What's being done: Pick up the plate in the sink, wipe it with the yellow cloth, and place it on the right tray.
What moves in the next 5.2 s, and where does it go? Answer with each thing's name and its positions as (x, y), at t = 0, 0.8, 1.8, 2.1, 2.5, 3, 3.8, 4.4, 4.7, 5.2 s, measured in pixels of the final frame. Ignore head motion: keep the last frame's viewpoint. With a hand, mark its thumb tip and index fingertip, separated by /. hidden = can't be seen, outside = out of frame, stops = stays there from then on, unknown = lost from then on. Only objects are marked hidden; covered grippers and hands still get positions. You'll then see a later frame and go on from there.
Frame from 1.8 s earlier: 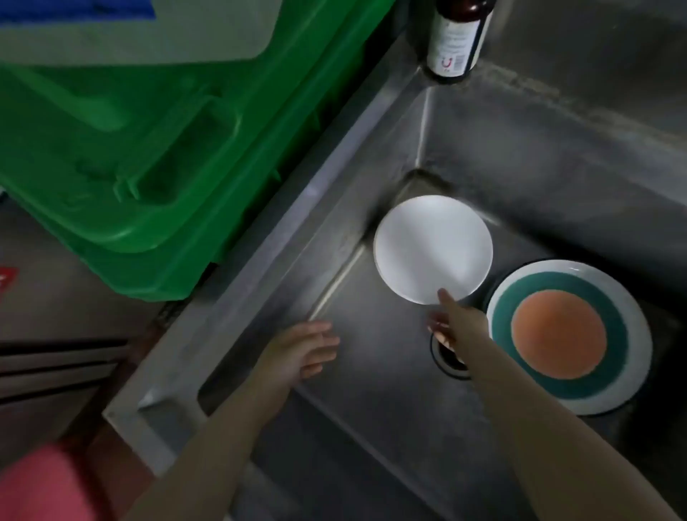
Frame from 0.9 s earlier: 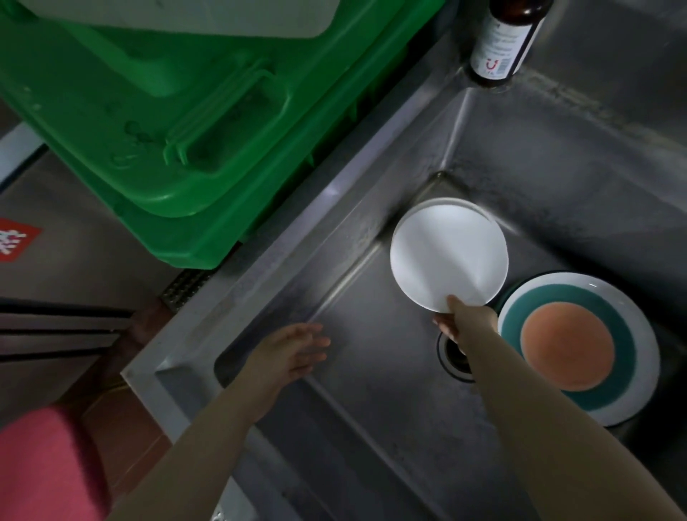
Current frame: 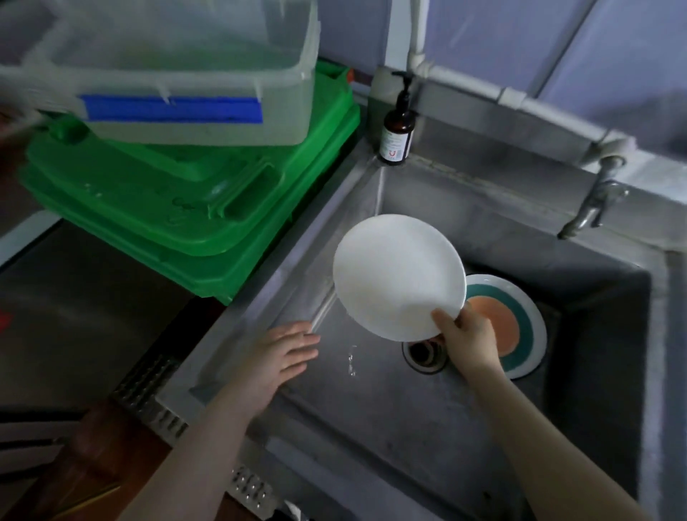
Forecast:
white plate: (399, 277) (391, 278) (631, 434) (603, 480) (556, 479) (568, 498) (613, 482) (589, 457) (597, 452) (610, 443)
yellow cloth: hidden hidden outside outside outside outside outside (659, 518) outside outside
left hand: (303, 337)/(311, 325) (279, 265)/(278, 271) (570, 435)/(552, 426) (558, 516)/(557, 462) outside/(531, 482) outside/(540, 496) (535, 512)/(588, 499) (513, 519)/(539, 439) outside/(542, 438) outside/(567, 431)
right hand: (435, 311)/(438, 318) (499, 377)/(508, 396) outside outside outside outside outside outside/(629, 465) outside outside

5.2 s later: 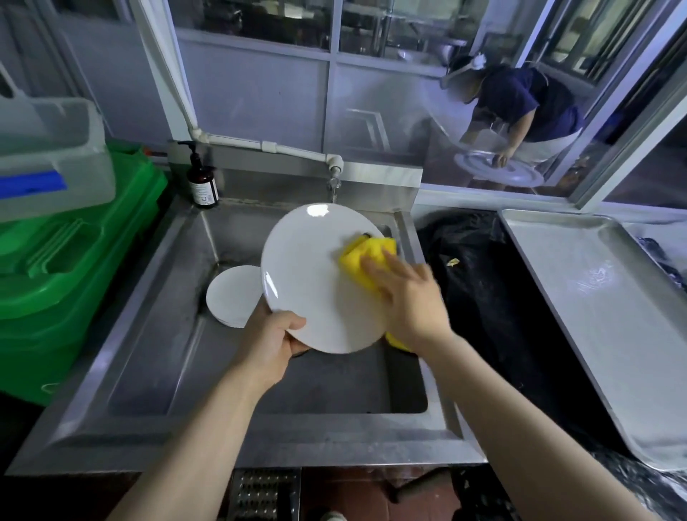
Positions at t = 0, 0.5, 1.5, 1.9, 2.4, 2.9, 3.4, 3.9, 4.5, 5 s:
white plate: (327, 277) (336, 284) (305, 261) (303, 255) (350, 267) (372, 259) (340, 243) (277, 117) outside outside
yellow cloth: (370, 269) (312, 259) (296, 290) (347, 278) (395, 291) (394, 301) (399, 308) (378, 207) hidden outside
left hand: (304, 322)/(304, 278) (306, 329)/(313, 290) (251, 274)/(286, 268) (258, 272)/(274, 255) (320, 282)/(325, 273) (352, 299)/(351, 265) (259, 249)/(295, 246) (260, 152)/(261, 138) outside outside
right hand: (386, 284)/(362, 255) (339, 280)/(308, 252) (327, 316)/(283, 306) (369, 313)/(332, 280) (395, 281)/(395, 236) (396, 247)/(381, 242) (393, 244)/(375, 226) (380, 169)/(391, 138) outside outside

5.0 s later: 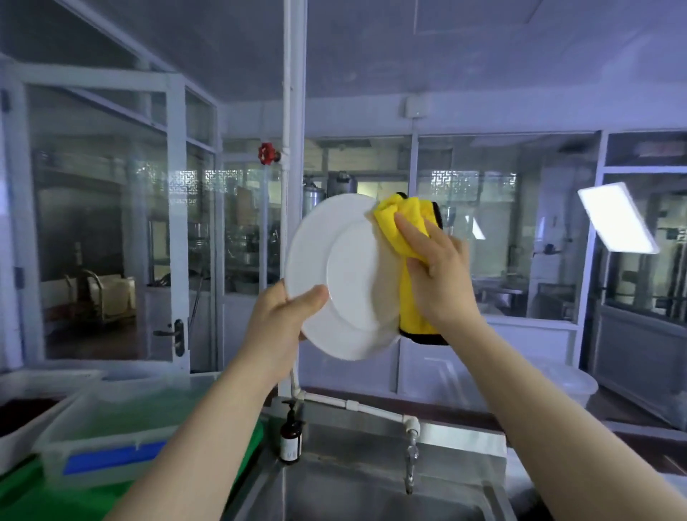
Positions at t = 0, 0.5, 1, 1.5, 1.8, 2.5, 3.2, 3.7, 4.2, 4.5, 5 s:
white plate: (349, 276) (347, 223) (334, 241) (303, 243) (303, 257) (340, 270) (325, 267) (323, 274) (384, 294) (413, 315) (408, 386)
yellow cloth: (412, 258) (390, 206) (403, 230) (325, 285) (382, 314) (409, 346) (409, 311) (366, 353) (383, 393) (422, 415) (496, 473)
left hand: (329, 291)/(322, 278) (323, 234)/(331, 224) (305, 255)/(306, 240) (276, 260)/(281, 244) (277, 273)/(273, 257) (295, 300)/(308, 283) (283, 276)/(289, 266) (320, 300)/(322, 318) (371, 340)/(396, 317) (329, 314)/(327, 308) (381, 415)/(378, 387)
right hand: (419, 255)/(397, 216) (399, 214)/(373, 178) (407, 214)/(393, 167) (343, 311)/(304, 277) (384, 292)/(384, 246) (386, 282)/(384, 275) (405, 277)/(410, 249) (353, 313)/(355, 273) (388, 322)/(385, 310) (435, 351)/(428, 341) (502, 431)/(502, 416)

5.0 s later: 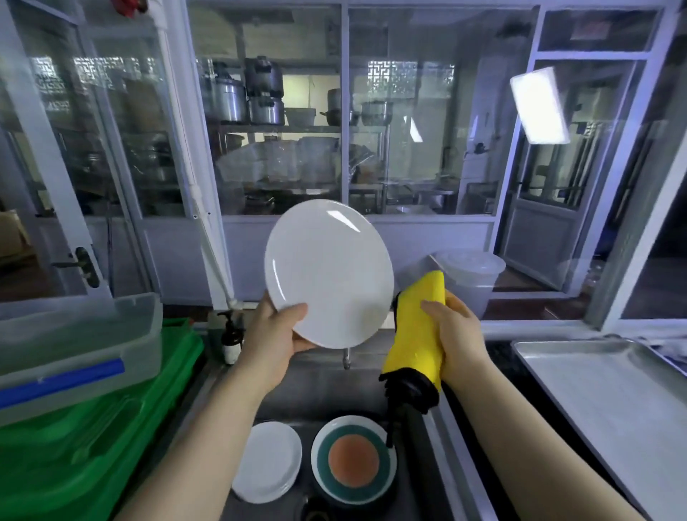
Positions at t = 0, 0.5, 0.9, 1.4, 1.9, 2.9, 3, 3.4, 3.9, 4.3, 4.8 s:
white plate: (328, 274) (382, 328) (363, 360) (350, 433) (365, 511) (616, 446) (632, 433) (622, 396) (614, 382) (607, 382) (607, 382)
yellow cloth: (414, 338) (362, 332) (390, 383) outside outside outside stops
left hand: (302, 305)/(297, 278) (364, 353)/(369, 327) (352, 397)/(345, 366) (342, 475)/(329, 431) outside/(336, 501) (517, 454)/(521, 441) (527, 442)/(531, 428) (519, 426)/(520, 413) (497, 425)/(498, 412) (494, 430)/(498, 416) (368, 491)/(376, 471)
right hand: (419, 302)/(420, 289) (365, 373)/(354, 333) (414, 407)/(380, 378) outside outside (684, 501)/outside outside (648, 429)/(643, 423) (633, 405)/(632, 410) (610, 423)/(597, 420) (478, 480)/(470, 477)

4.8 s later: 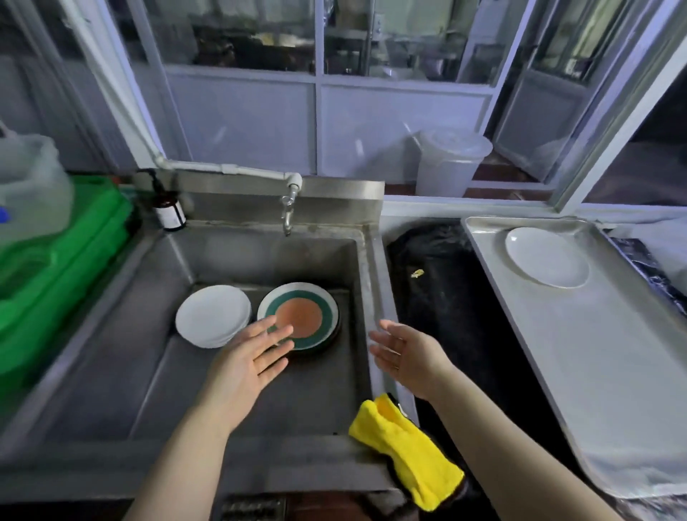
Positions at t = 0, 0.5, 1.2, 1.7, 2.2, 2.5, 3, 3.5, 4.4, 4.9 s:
white plate: (213, 315) (213, 315) (213, 315) (220, 314) (219, 323) (219, 327) (177, 318) (112, 313) (185, 288) (268, 365)
left hand: (267, 334)/(279, 317) (101, 383)/(115, 366) (99, 399)/(105, 386) (102, 399)/(109, 387) (107, 397)/(112, 383) (102, 398)/(109, 384) (64, 384)/(77, 372) (56, 324)/(41, 300) (102, 279)/(100, 296) (210, 395)/(230, 361)
right hand: (384, 328)/(376, 326) (263, 354)/(260, 354) (226, 329)/(229, 335) (231, 334)/(238, 335) (232, 343)/(233, 341) (239, 344)/(240, 344) (208, 321)/(213, 326) (156, 313)/(138, 296) (248, 287)/(252, 304) (350, 342)/(332, 357)

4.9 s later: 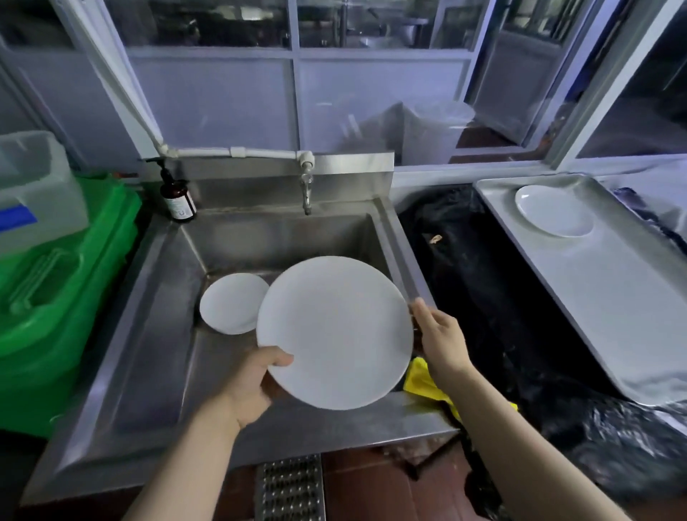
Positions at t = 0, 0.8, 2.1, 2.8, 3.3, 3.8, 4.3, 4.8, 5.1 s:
white plate: (335, 332) (360, 330) (214, 307) (187, 297) (195, 299) (171, 294) (180, 283) (167, 274) (163, 229)
yellow cloth: (432, 385) (446, 311) (250, 284) (149, 245) (180, 230) (67, 342) (114, 330) (157, 335) (241, 232)
left hand: (297, 363)/(303, 332) (342, 376)/(345, 357) (150, 342)/(194, 316) (193, 342)/(182, 300) (201, 347)/(202, 303) (173, 360)/(177, 314) (179, 342)/(183, 295) (159, 322)/(162, 285) (151, 304)/(153, 263)
right hand: (411, 301)/(394, 318) (424, 307)/(437, 271) (285, 287)/(246, 252) (216, 260)/(169, 210) (231, 246)/(199, 181) (149, 364)/(113, 320) (219, 333)/(159, 324) (243, 325)/(197, 332) (311, 252)/(262, 229)

